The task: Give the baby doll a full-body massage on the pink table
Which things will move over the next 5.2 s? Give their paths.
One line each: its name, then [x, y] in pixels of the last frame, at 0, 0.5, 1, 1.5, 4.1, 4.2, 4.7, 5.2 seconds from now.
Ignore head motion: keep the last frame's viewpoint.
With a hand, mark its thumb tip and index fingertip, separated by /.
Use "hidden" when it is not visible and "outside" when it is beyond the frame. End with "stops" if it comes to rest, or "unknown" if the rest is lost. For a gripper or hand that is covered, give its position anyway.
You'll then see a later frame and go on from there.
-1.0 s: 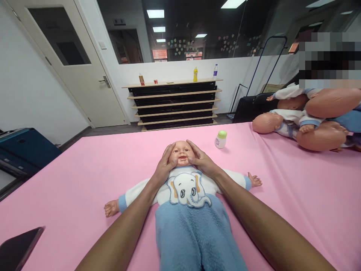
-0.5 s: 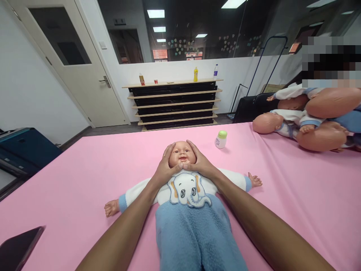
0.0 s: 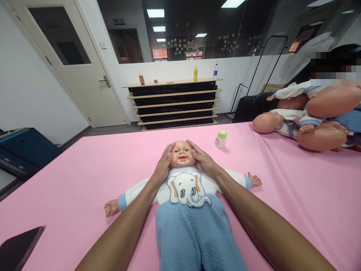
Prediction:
left hand: [171, 153]/[175, 144] [181, 162]/[175, 144] [181, 161]/[175, 144] [177, 158]/[175, 144] [172, 153]/[174, 144] [175, 155]/[175, 144] [176, 157]/[174, 144] [183, 165]/[175, 144]
right hand: [192, 151]/[188, 140] [188, 162]/[189, 140] [187, 161]/[189, 140] [191, 157]/[188, 140] [194, 149]/[188, 140] [191, 153]/[188, 140] [191, 156]/[188, 140] [186, 165]/[189, 140]

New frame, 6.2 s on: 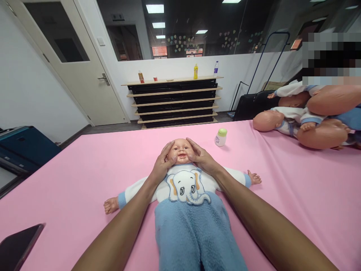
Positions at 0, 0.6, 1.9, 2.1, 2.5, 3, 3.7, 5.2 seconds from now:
left hand: [176, 155]/[174, 142] [181, 161]/[174, 142] [180, 160]/[174, 141] [181, 162]/[172, 141] [181, 162]/[172, 141] [182, 161]/[173, 141] [178, 157]/[173, 141] [173, 153]/[173, 142]
right hand: [189, 156]/[188, 138] [186, 161]/[189, 138] [187, 156]/[188, 138] [185, 162]/[189, 137] [185, 162]/[189, 138] [185, 160]/[188, 138] [187, 156]/[188, 138] [192, 148]/[187, 139]

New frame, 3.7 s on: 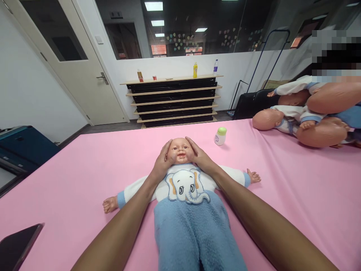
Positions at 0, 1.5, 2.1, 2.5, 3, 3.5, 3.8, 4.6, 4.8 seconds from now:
left hand: [178, 156]/[172, 140] [172, 152]/[172, 141] [177, 157]/[172, 141] [180, 159]/[172, 140] [173, 152]/[172, 141] [168, 150]/[169, 143] [164, 154]/[165, 148] [116, 221]/[119, 208] [110, 223]/[113, 218]
right hand: [187, 155]/[187, 137] [192, 147]/[187, 138] [190, 149]/[187, 138] [183, 162]/[188, 137] [190, 147]/[187, 138] [194, 145]/[191, 139] [200, 146]/[196, 141] [246, 192]/[241, 171] [256, 196]/[248, 179]

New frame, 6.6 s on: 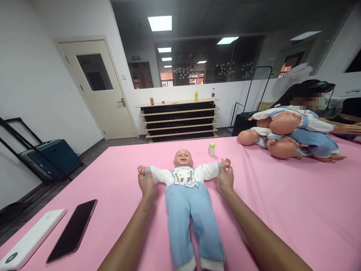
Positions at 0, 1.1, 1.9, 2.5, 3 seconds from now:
left hand: [152, 171]/[149, 169] [145, 177]/[142, 180] [184, 169]/[184, 165] [143, 177]/[143, 178] [175, 170]/[177, 164]
right hand: [223, 165]/[224, 160] [229, 169]/[231, 167] [187, 181]/[181, 174] [223, 171]/[229, 167] [186, 187]/[184, 173]

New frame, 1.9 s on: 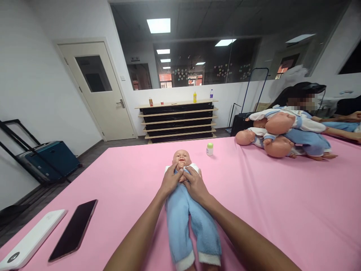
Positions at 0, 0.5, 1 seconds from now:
left hand: [182, 168]/[183, 165] [143, 177]/[143, 178] [174, 170]/[176, 164]
right hand: [186, 180]/[180, 173] [221, 170]/[227, 167] [185, 186]/[183, 172]

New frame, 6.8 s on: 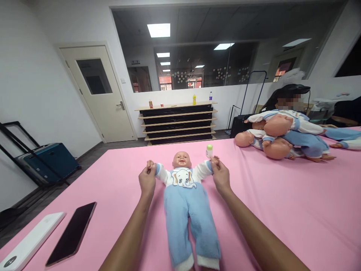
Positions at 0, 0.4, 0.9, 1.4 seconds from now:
left hand: [155, 166]/[155, 167] [185, 169]/[183, 172] [147, 171]/[146, 176] [155, 165]/[152, 168]
right hand: [213, 163]/[211, 159] [182, 186]/[177, 179] [225, 170]/[225, 170] [204, 159]/[203, 156]

